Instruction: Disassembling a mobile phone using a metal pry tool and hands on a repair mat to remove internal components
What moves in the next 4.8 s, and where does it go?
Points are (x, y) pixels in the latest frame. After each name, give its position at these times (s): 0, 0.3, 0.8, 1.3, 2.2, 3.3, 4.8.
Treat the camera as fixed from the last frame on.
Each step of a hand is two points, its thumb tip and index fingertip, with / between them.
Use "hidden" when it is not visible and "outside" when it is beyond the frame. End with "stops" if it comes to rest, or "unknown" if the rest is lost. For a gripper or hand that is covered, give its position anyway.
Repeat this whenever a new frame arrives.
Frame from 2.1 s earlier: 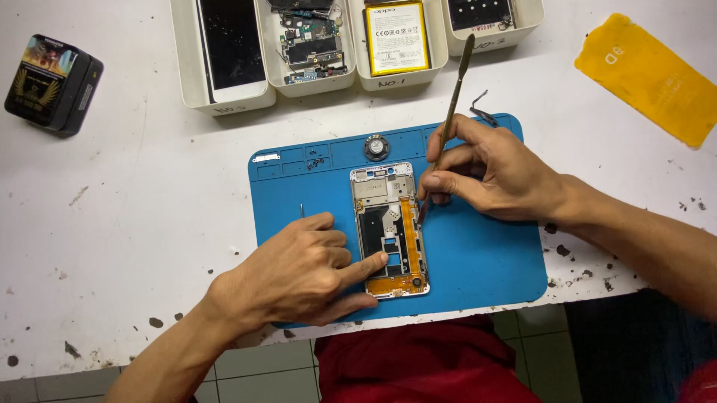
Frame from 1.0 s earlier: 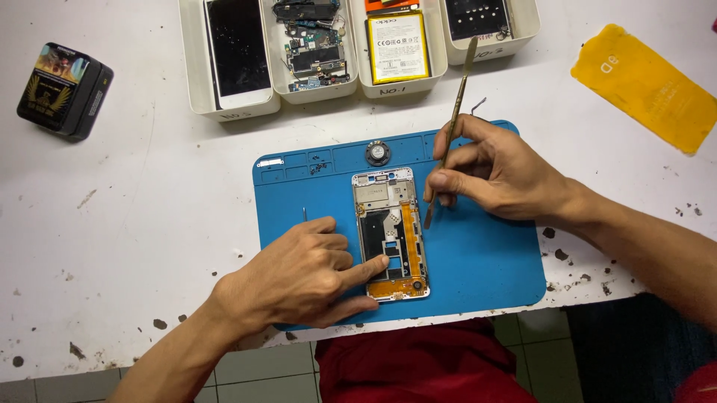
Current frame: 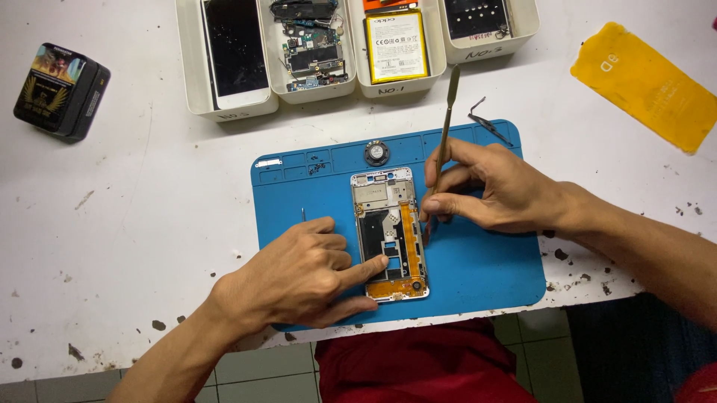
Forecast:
metal pry tool: (440, 154) (463, 126) (445, 145) (464, 153) (471, 191) (471, 191) (477, 203)
left hand: (375, 311)/(383, 261) (376, 311)/(383, 262) (375, 310)/(383, 262) (374, 311)/(383, 263) (375, 312)/(381, 264) (375, 313)/(385, 262) (344, 218)/(336, 211)
right hand: (430, 211)/(429, 187) (443, 182)/(444, 163) (428, 197)/(430, 178) (470, 204)/(459, 166) (458, 260)/(471, 231) (429, 242)/(438, 243) (477, 241)/(491, 226)

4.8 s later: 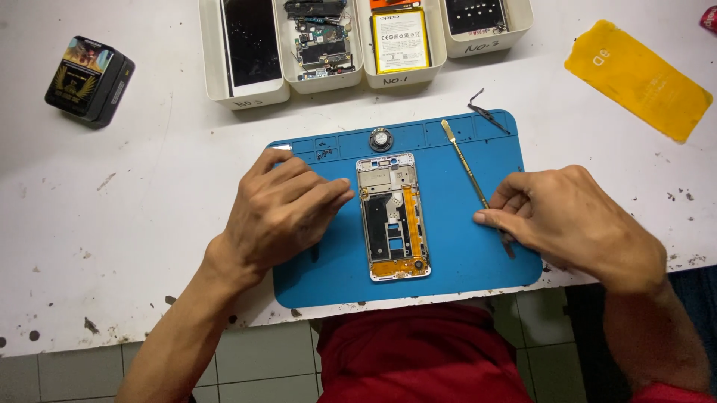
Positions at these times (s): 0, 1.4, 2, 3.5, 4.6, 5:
metal pry tool: (478, 189) (464, 142) (446, 158) (448, 160) (447, 169) (453, 155)
left hand: (352, 194)/(345, 187) (384, 288)/(392, 184) (384, 286)/(395, 193) stops
right hand: (478, 224)/(491, 211) (448, 168)/(445, 165) (432, 194)/(430, 186) (433, 197)/(431, 188) (433, 209)/(428, 198) (437, 189)/(436, 181)

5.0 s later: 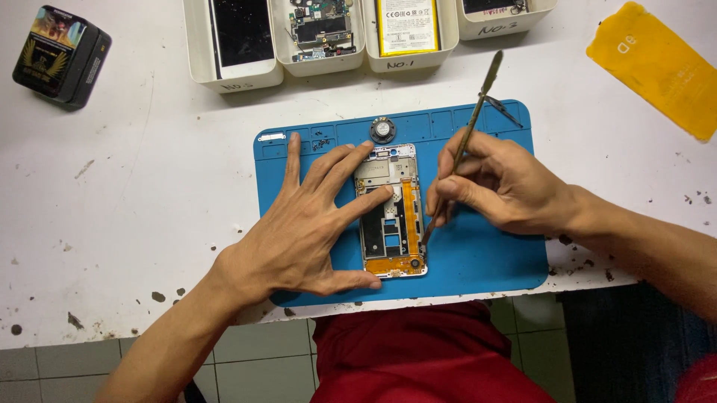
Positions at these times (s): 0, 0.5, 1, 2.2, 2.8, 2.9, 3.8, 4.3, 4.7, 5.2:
metal pry tool: (460, 150) (451, 166) (451, 165) (443, 188) (453, 168) (450, 172) (445, 169) (443, 170) (443, 170) (449, 172)
right hand: (442, 188)/(441, 179) (434, 210)/(433, 197) (435, 206)/(435, 195) (432, 232)/(434, 221) (435, 212)/(433, 201) (430, 220)/(431, 210) (428, 212)/(429, 202) (428, 214)/(426, 205) (426, 214)/(427, 204) (434, 218)/(434, 210)

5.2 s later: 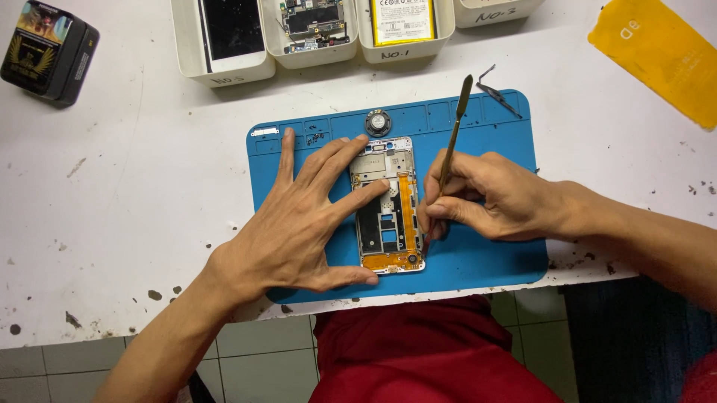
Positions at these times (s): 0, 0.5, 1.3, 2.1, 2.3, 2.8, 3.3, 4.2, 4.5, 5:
metal pry tool: (446, 163) (447, 165) (575, 290) (622, 277) (604, 235) (622, 234) (569, 148) (534, 164) (524, 171) (533, 167)
opened phone chassis with orange flex cable: (387, 206) (387, 206) (384, 207) (375, 220) (379, 215) (394, 212) (371, 223) stops
left hand: (379, 286)/(388, 183) (379, 285)/(388, 183) (381, 287)/(388, 181) (371, 277)/(369, 192) (382, 270)/(368, 184) (370, 266)/(426, 202) (397, 263)/(392, 189) (392, 258)/(403, 186) stops
right hand: (431, 211)/(431, 203) (431, 213)/(431, 201) (510, 276)/(495, 266) (585, 265)/(555, 254) (582, 257)/(581, 224) (650, 311)/(594, 197) (507, 176)/(461, 136) (468, 191)/(457, 175) (460, 192)/(448, 177) (465, 187)/(455, 176)

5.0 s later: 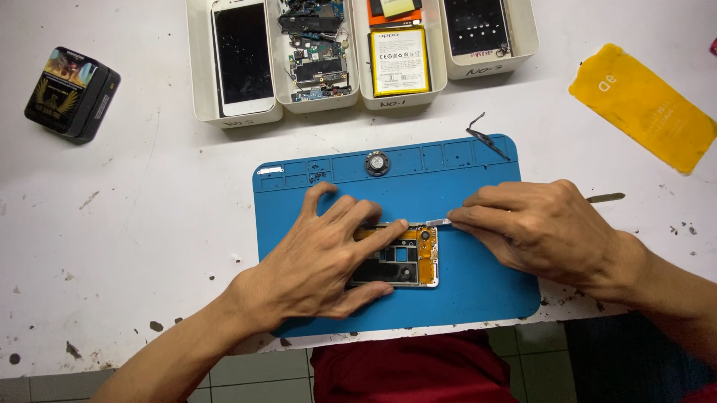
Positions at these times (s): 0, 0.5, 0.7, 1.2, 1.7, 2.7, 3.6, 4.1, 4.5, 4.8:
metal pry tool: (524, 209) (524, 212) (533, 210) (523, 216) (524, 214) (503, 199) hidden hidden hidden hidden
right hand: (461, 225)/(452, 215) (461, 226)/(446, 215) (464, 229)/(456, 217) (461, 232)/(447, 220) (459, 227)/(452, 218) (449, 205)/(451, 194) (438, 224)/(438, 225) (422, 225)/(434, 223) (424, 224)/(431, 218) (425, 212)/(430, 203)

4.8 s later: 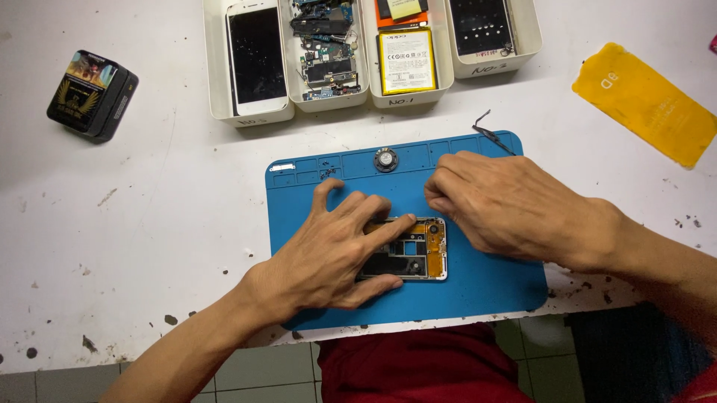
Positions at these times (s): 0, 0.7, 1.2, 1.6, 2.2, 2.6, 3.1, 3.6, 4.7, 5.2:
metal pry tool: hidden (505, 201) (505, 201) (505, 201) (540, 188) (538, 197) (525, 196) (524, 194) (525, 198) (538, 192)
left hand: (400, 284)/(410, 220) (406, 287)/(399, 213) (406, 283)/(400, 214) (408, 286)/(401, 214) (406, 279)/(429, 236) (406, 279)/(428, 235) (406, 287)/(402, 206) (406, 288)/(405, 203) (407, 283)/(437, 240) (408, 283)/(437, 234)
right hand: (433, 205)/(439, 197) (437, 224)/(430, 206) (438, 208)/(442, 205) (463, 219)/(452, 188) (485, 222)/(462, 206) (484, 230)/(457, 208) (482, 221)/(454, 206) (480, 219)/(455, 207) (477, 221)/(456, 214) (476, 226)/(456, 209)

